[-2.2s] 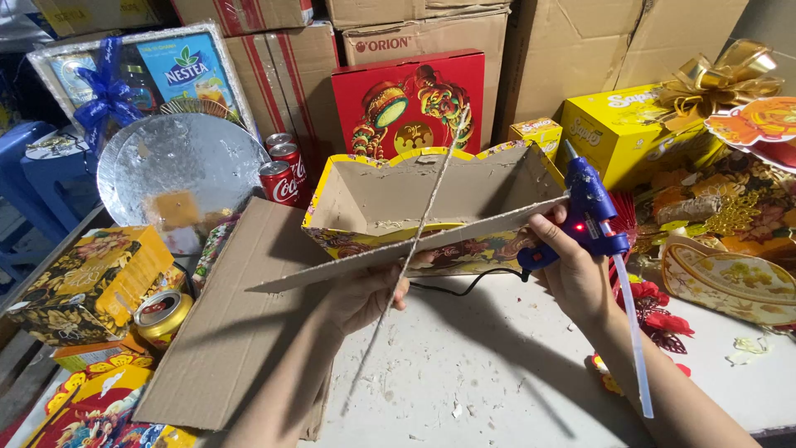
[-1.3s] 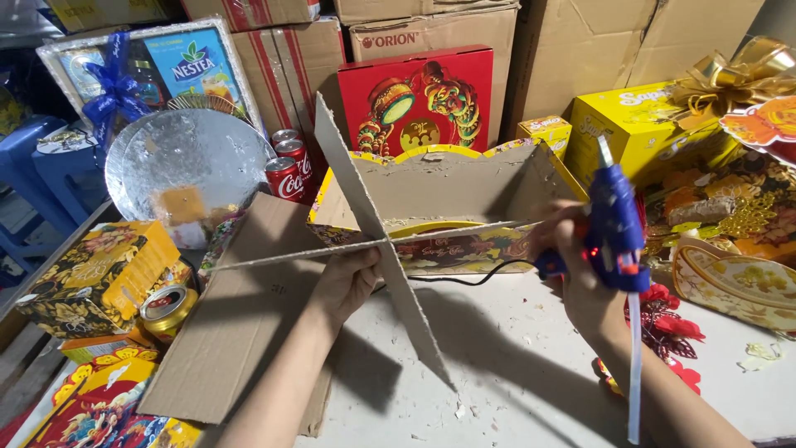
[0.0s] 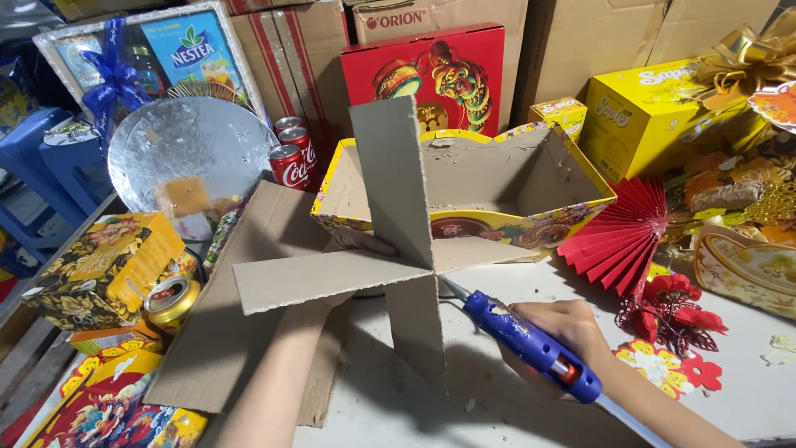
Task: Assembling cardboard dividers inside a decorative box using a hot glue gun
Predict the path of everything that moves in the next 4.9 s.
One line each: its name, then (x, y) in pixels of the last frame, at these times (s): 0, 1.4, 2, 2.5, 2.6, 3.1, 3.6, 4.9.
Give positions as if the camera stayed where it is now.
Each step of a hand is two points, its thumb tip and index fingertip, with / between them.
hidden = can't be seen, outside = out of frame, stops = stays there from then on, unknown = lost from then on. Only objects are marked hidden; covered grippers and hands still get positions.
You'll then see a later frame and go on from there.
blue hot glue gun: (530, 345) (544, 326) (554, 321) (547, 319) (545, 318) (555, 316) stops
right hand: (507, 351)/(527, 365) (519, 339)/(531, 349) (528, 332)/(551, 347) (525, 331)/(538, 345) (523, 331)/(544, 344) (523, 325)/(567, 342) (528, 326)/(561, 342) (529, 322)/(567, 337)

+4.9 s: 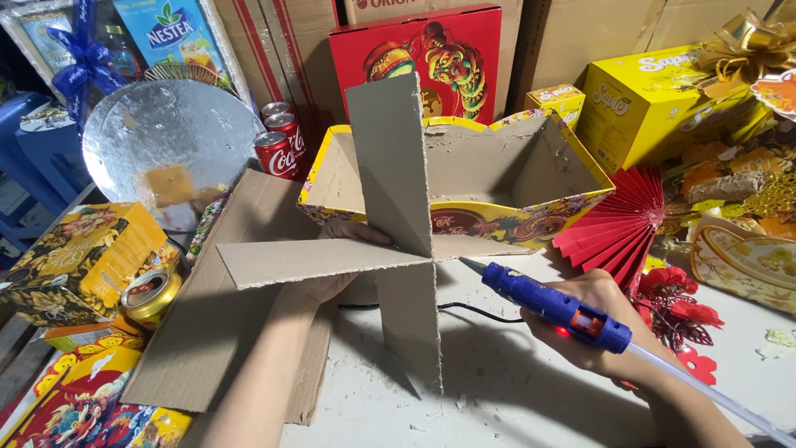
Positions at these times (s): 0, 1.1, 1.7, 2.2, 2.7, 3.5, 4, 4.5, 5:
blue hot glue gun: (553, 306) (560, 305) (556, 308) (568, 303) (626, 275) (572, 310) (560, 314) (575, 310) (562, 310)
left hand: (367, 251)/(388, 241) (368, 251)/(387, 239) (369, 248)/(389, 242) (364, 250)/(387, 239) (363, 251)/(386, 240) (354, 249)/(385, 245) (361, 243)/(385, 246) (348, 242)/(385, 246) (361, 249)/(383, 244)
right hand: (524, 315)/(563, 332) (526, 313)/(574, 327) (526, 322)/(569, 335) (535, 314)/(575, 329) (621, 289)/(575, 283) (535, 317)/(578, 334) (530, 322)/(569, 337) (539, 315)/(585, 332) (533, 318)/(570, 335)

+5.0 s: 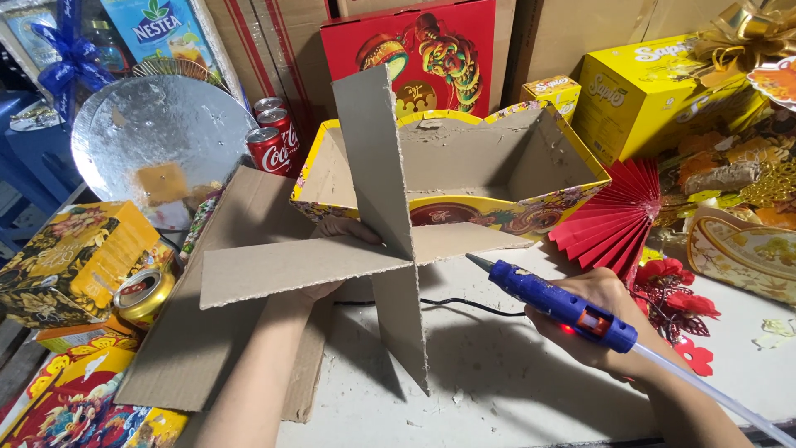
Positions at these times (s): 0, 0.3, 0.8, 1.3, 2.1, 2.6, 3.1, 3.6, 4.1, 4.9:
blue hot glue gun: (560, 305) (557, 304) (573, 301) (564, 302) (566, 300) (562, 300) (572, 299) (566, 299) (579, 297) (569, 299)
left hand: (356, 246)/(378, 241) (360, 244)/(380, 242) (354, 238)/(377, 241) (356, 243)/(375, 240) (332, 237)/(372, 241) (327, 237)/(373, 239) (316, 238)/(374, 239) (347, 242)/(376, 238) stops
right hand: (530, 313)/(567, 329) (531, 315)/(565, 330) (538, 309)/(583, 324) (535, 312)/(575, 329) (539, 311)/(580, 326) (537, 314)/(577, 327) (541, 309)/(585, 322) (538, 311)/(582, 327) (548, 309)/(594, 324) (542, 310)/(584, 327)

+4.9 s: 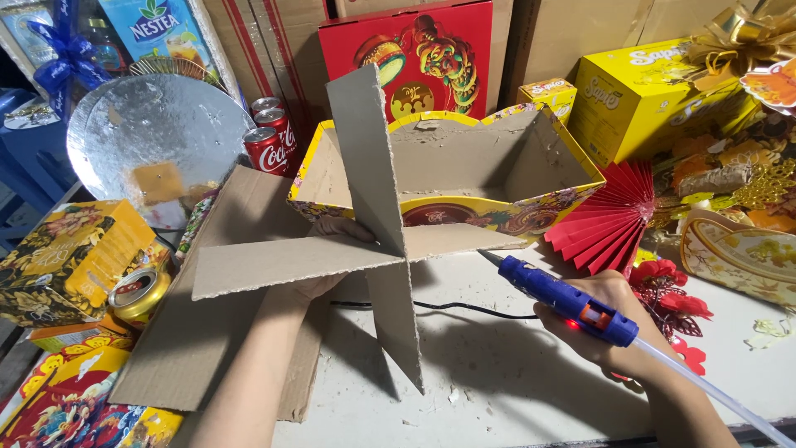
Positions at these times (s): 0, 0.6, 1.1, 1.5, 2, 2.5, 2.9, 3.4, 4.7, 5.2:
blue hot glue gun: (566, 300) (572, 299) (572, 297) (578, 302) (576, 309) stops
right hand: (539, 311)/(582, 328) (544, 311)/(591, 325) (544, 311)/(589, 324) (548, 311)/(593, 331) (546, 320)/(571, 331) (543, 320)/(557, 325) (543, 321)/(560, 330) (545, 320)/(569, 337) (546, 322)/(575, 339) (547, 320)/(582, 341)

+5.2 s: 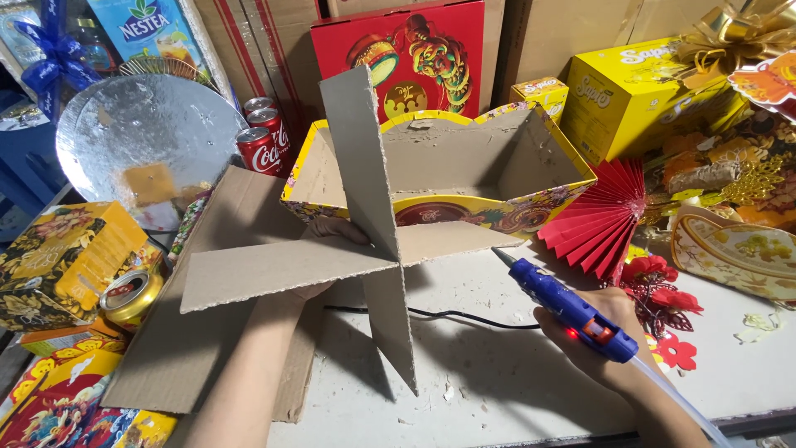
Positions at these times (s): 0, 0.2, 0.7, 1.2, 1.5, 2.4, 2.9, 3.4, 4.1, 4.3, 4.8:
blue hot glue gun: (571, 309) (569, 309) (571, 307) (571, 306) (593, 301) (576, 299) (573, 301) (585, 294) (572, 295) (574, 295) (581, 295)
left hand: (348, 240)/(365, 240) (334, 243)/(364, 240) (343, 241)/(362, 239) (349, 242)/(364, 240) (344, 243)/(363, 239) (344, 238)/(366, 240) (341, 242)/(364, 239) stops
right hand: (541, 316)/(576, 337) (542, 317)/(577, 335) (545, 316)/(580, 333) (544, 315)/(569, 329) (543, 293)/(530, 296) (543, 306)/(572, 321) (543, 307)/(571, 326) (545, 302)/(584, 356) (538, 306)/(576, 350) (541, 307)/(579, 353) (544, 303)/(583, 356)

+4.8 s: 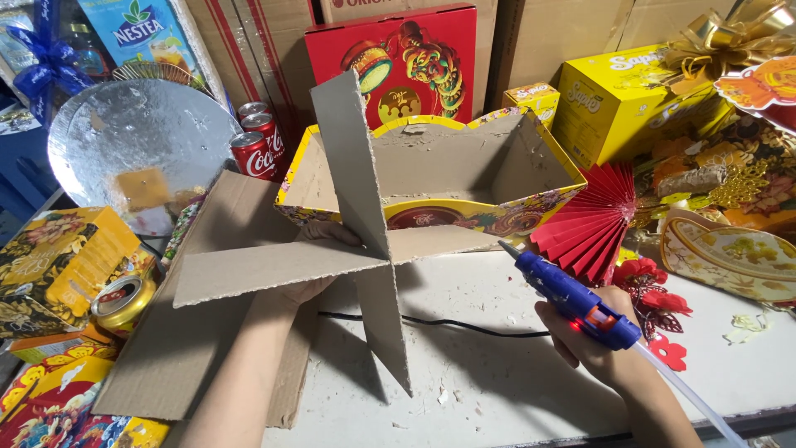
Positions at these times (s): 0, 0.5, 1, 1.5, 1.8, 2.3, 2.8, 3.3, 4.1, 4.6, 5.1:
blue hot glue gun: (575, 299) (570, 298) (582, 294) (570, 296) (578, 293) (580, 292) (571, 292) (591, 287) (572, 293) (575, 290) (584, 284)
left hand: (331, 252)/(356, 240) (333, 251)/(354, 241) (332, 251)/(355, 240) (329, 250)/(354, 239) (333, 254)/(353, 238) (336, 247)/(352, 238) (339, 247)/(352, 237) (335, 251)/(352, 237) (339, 249)/(352, 237) (340, 247)/(352, 234) (347, 241)/(354, 235)
right hand: (538, 308)/(578, 360) (537, 310)/(577, 363) (542, 305)/(586, 361) (537, 312)/(580, 365) (539, 308)/(578, 357) (544, 307)/(582, 359) (539, 308)/(580, 362) (551, 302)/(590, 352) (541, 309)/(581, 361) (545, 305)/(578, 357) (547, 295)/(560, 319)

